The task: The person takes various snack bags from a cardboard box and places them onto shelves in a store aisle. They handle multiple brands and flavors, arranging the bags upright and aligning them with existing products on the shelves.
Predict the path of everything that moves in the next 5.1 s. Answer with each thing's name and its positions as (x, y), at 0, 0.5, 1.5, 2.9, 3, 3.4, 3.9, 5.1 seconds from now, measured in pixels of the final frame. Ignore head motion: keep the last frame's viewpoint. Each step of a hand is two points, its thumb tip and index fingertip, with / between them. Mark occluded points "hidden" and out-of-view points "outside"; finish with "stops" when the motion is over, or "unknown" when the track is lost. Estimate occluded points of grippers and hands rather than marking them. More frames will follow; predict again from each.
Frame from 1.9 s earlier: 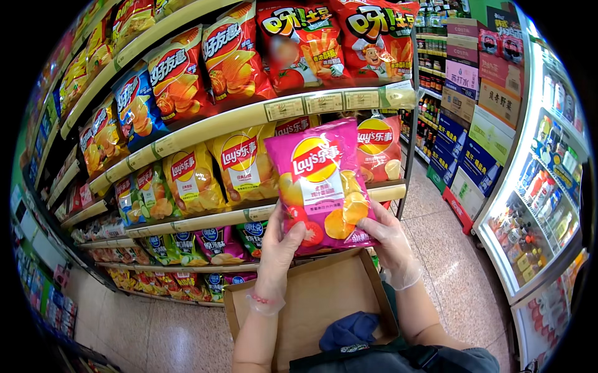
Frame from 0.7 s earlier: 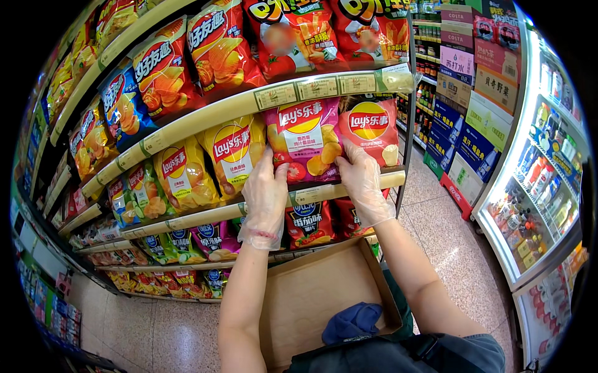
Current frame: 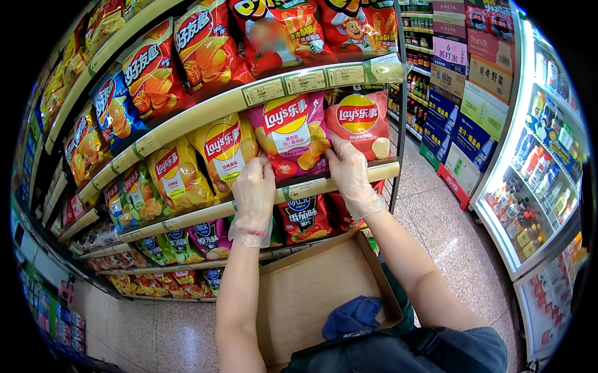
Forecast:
red potato stick bag: (360, 23) (360, 23) (360, 23) (348, 156) (339, 193) (328, 242) (323, 259) (337, 282)
left hand: (267, 164)/(264, 163) (265, 165)/(258, 155) (328, 106)/(309, 54) (309, 120)/(307, 99) (307, 165)/(310, 150) (321, 232)/(301, 216) (319, 253)/(300, 240) (301, 254)/(286, 253)
right hand: (328, 150)/(328, 132) (329, 150)/(333, 128) (384, 56)/(408, 26) (380, 124)/(372, 82) (359, 165)/(350, 135) (335, 219)/(336, 201) (341, 220)/(335, 223) (359, 240)/(364, 221)

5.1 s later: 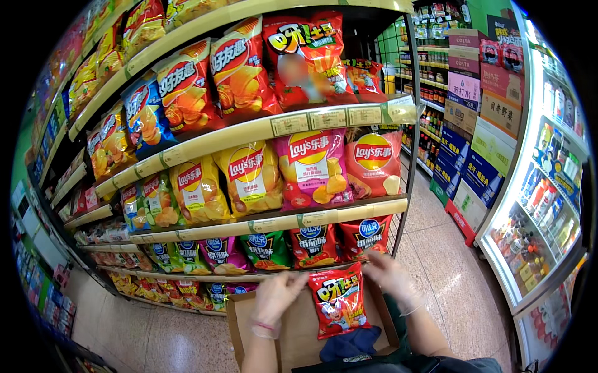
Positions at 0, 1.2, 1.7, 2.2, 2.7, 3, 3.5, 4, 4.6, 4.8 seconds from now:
red potato stick bag: (308, 61) (322, 51) (335, 64) (334, 231) (338, 264) (328, 282) (295, 323) stops
red potato stick bag: (364, 78) (364, 78) (364, 78) (364, 78) (364, 78) (364, 78) (364, 78) (356, 77) (346, 67) (341, 70)
left hand: (307, 278)/(293, 276) (331, 74)/(309, 60) (318, 81)/(298, 68) (334, 247)/(315, 223) (336, 282)/(323, 257) (320, 292)/(309, 272) (287, 326)/(283, 319) (341, 149)/(333, 121) (363, 97)/(345, 100) (364, 97)/(344, 101)
right hand: (364, 269)/(370, 252) (339, 50)/(343, 42) (361, 53)/(360, 54) (359, 230)/(359, 192) (367, 216)/(359, 218) (350, 234)/(344, 233) (389, 189)/(378, 178) (374, 60)/(385, 63) (349, 76)/(359, 77) (353, 83)/(360, 83)

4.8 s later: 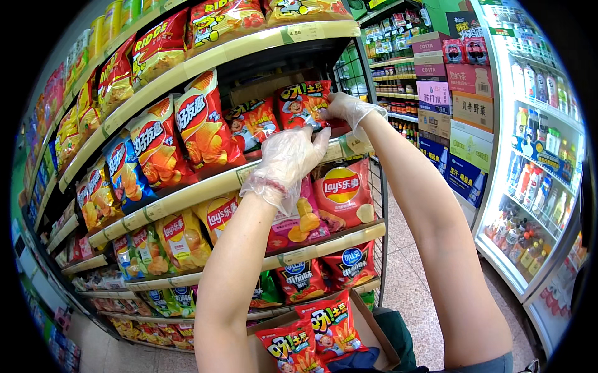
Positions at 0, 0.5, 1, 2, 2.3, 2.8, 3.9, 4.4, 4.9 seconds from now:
red and white Orion chip bag: (204, 125) (204, 125) (202, 120) (221, 224) (250, 300) (268, 351) (239, 362) stops
red and white Orion chip bag: (159, 149) (159, 149) (159, 149) (159, 149) (159, 149) (159, 149) (159, 149) (164, 143) (173, 136)
left hand: (324, 133)/(308, 138) (298, 135)/(292, 119) (209, 150)/(190, 141) (228, 236)/(213, 209) (256, 327)/(239, 304) outside/(254, 353) (237, 342)/(216, 322) (171, 187)/(148, 171) (177, 174)/(156, 154)
right hand: (318, 116)/(325, 115) (299, 96)/(314, 80) (216, 145)/(233, 130) (259, 209)/(261, 191) (277, 304)/(277, 291) (276, 305)/(272, 308) (238, 309)/(221, 293) (172, 154)/(191, 136) (187, 127)/(195, 127)

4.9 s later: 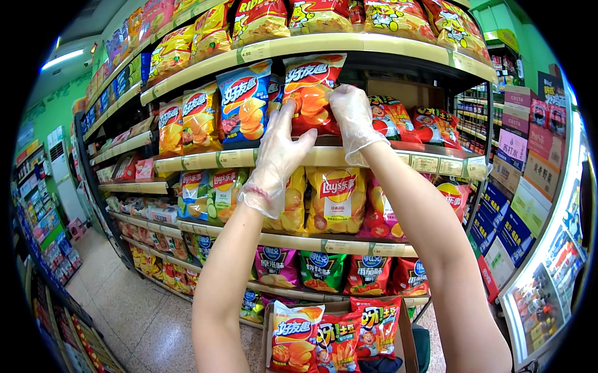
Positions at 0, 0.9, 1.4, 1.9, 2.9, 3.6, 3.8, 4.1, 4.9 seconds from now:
red and white Orion chip bag: (311, 93) (363, 290) (384, 312) (380, 312) (348, 328) (293, 322) (276, 317) (269, 309) (219, 301)
shallow cardboard box: (336, 345) (336, 345) (336, 345) (336, 345) (336, 357) (288, 356) (273, 352) (268, 342) (231, 329)
left hand: (311, 130)/(289, 103) (357, 311)/(330, 264) (374, 333)/(352, 285) (363, 334)/(353, 308) (336, 343)/(320, 314) (292, 345)/(281, 318) (276, 341)/(265, 315) (268, 332)/(262, 305) (227, 327)/(225, 296)
right hand: (329, 92)/(332, 95) (384, 228)/(384, 220) (374, 258)/(371, 261) (390, 272)/(384, 266) (390, 314)/(404, 298) (357, 327)/(357, 318) (345, 328)/(347, 321) (343, 327)/(346, 319) (307, 324)/(316, 314)

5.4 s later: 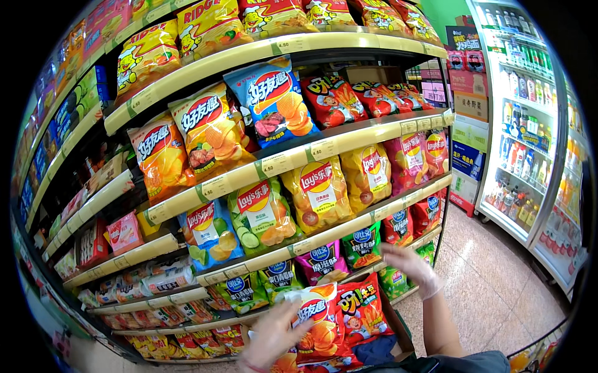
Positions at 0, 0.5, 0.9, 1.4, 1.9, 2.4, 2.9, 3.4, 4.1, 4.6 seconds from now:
blue Orion chip bag: (274, 103) (273, 101) (284, 91) (323, 171) (379, 286) (374, 301) (368, 323) (364, 328) (377, 330) (377, 330)
yellow Orion chip bag: (211, 131) (211, 131) (211, 131) (211, 131) (211, 131) (211, 131) (211, 131) (211, 131) (210, 129) (216, 118)
left hand: (312, 322)/(299, 296) (289, 141)/(246, 117) (296, 123)/(268, 103) (332, 205)/(302, 181) (385, 320)/(359, 293) (349, 282)/(345, 268) (364, 320)/(359, 288) (372, 334)/(357, 294) (227, 168)/(190, 147) (230, 149)/(195, 128)
right hand: (383, 259)/(382, 247) (304, 111)/(319, 99) (306, 100)/(311, 94) (366, 199)/(364, 168) (402, 244)/(385, 248) (386, 261)/(378, 266) (376, 298)/(388, 270) (371, 302)/(376, 274) (236, 148)/(255, 110) (239, 121)/(247, 96)

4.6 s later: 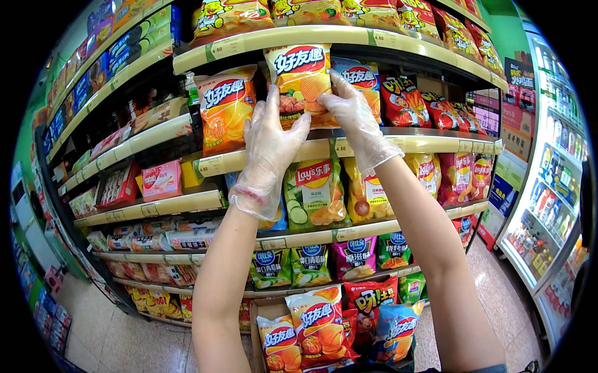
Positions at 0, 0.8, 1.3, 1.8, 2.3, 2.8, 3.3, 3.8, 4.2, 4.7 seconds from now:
yellow Orion chip bag: (301, 84) (367, 258) (386, 280) (359, 296) (370, 317) (368, 332) (365, 337) stops
orange Orion chip bag: (226, 110) (226, 110) (226, 110) (226, 110) (226, 110) (226, 110) (226, 110) (233, 106) (240, 94) (254, 167)
left hand: (305, 118)/(272, 88) (359, 289)/(341, 250) (370, 316)/(353, 266) (337, 323)/(324, 289) (367, 344)/(345, 298) (370, 359)/(365, 318) (262, 209)/(239, 173) (233, 141)/(203, 129) (237, 125)/(213, 111) (254, 182)/(254, 168)
right hand: (319, 95)/(327, 74) (387, 214)/(394, 176) (377, 222)/(375, 227) (376, 258)/(377, 257) (384, 284)/(387, 283) (369, 297)/(373, 295) (334, 195)/(328, 192) (250, 123)/(264, 112) (253, 106)/(264, 92) (293, 192)/(299, 153)

